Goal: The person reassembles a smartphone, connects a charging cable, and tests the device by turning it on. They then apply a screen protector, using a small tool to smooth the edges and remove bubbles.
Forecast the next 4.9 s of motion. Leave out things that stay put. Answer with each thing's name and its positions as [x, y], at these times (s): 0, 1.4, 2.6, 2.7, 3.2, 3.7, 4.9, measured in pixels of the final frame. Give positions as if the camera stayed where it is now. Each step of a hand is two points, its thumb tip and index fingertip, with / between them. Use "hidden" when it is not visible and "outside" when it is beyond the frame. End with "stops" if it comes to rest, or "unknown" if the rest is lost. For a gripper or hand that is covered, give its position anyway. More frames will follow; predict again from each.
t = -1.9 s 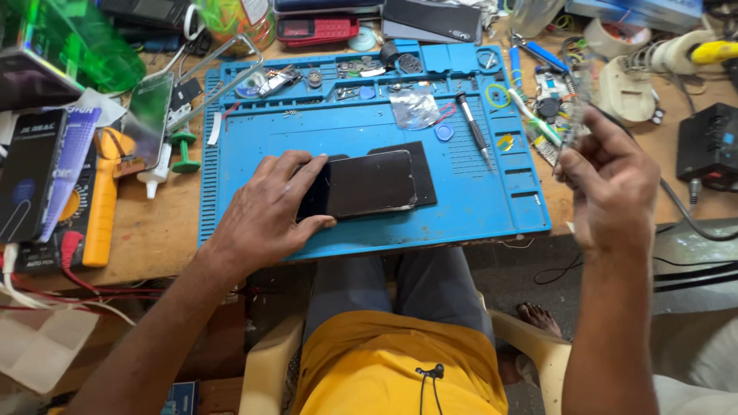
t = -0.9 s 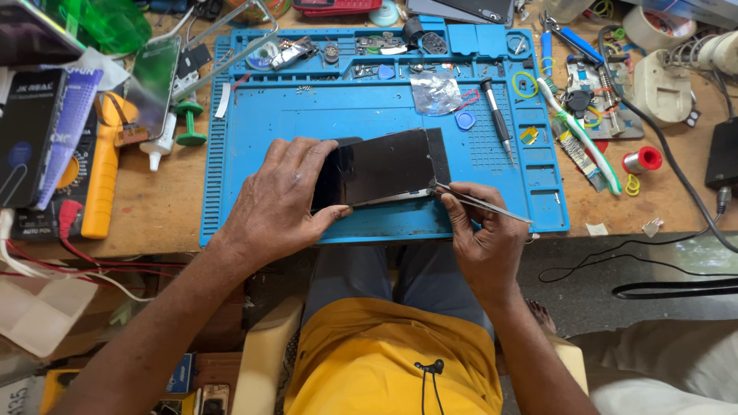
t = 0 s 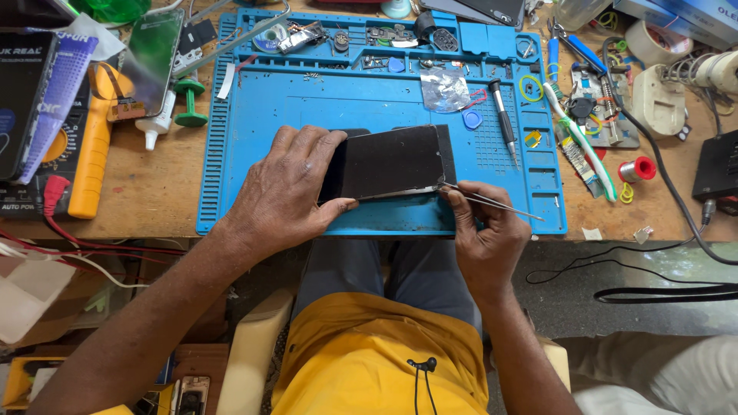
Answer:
metal tweezers: [491, 202] [509, 193] [482, 144] [480, 145] [483, 145] [517, 161] [459, 198]
right hand: [453, 195]/[463, 185] [472, 187]/[479, 179] [455, 160]/[456, 162] [453, 160]/[455, 164] [465, 154]/[465, 159] [490, 172]/[484, 170] [442, 193]/[456, 185]

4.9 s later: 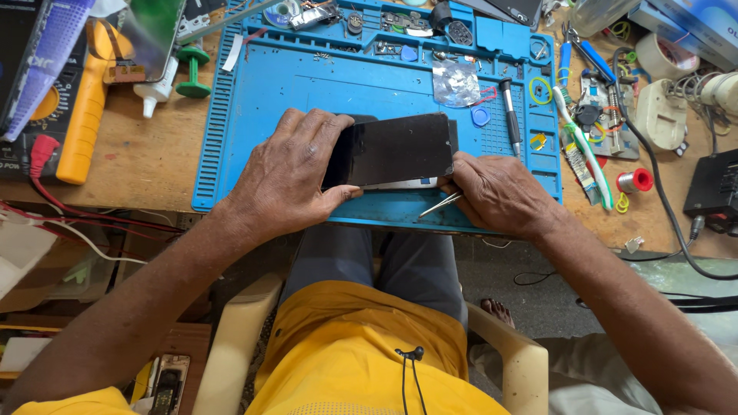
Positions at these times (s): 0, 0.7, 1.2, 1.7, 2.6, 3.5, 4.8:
metal tweezers: [459, 195] [570, 197] [514, 197] [547, 149] [547, 149] [547, 149] hidden
left hand: [355, 196]/[346, 119] [350, 196]/[344, 121] [342, 195]/[340, 122] [348, 191]/[345, 116] [366, 189]/[365, 118] [366, 187]/[357, 114] [359, 192]/[354, 118]
right hand: [443, 189]/[457, 182] [572, 183]/[516, 196] [471, 187]/[475, 173] [614, 131]/[616, 122] [550, 133]/[555, 113] outside [552, 147]/[535, 129]

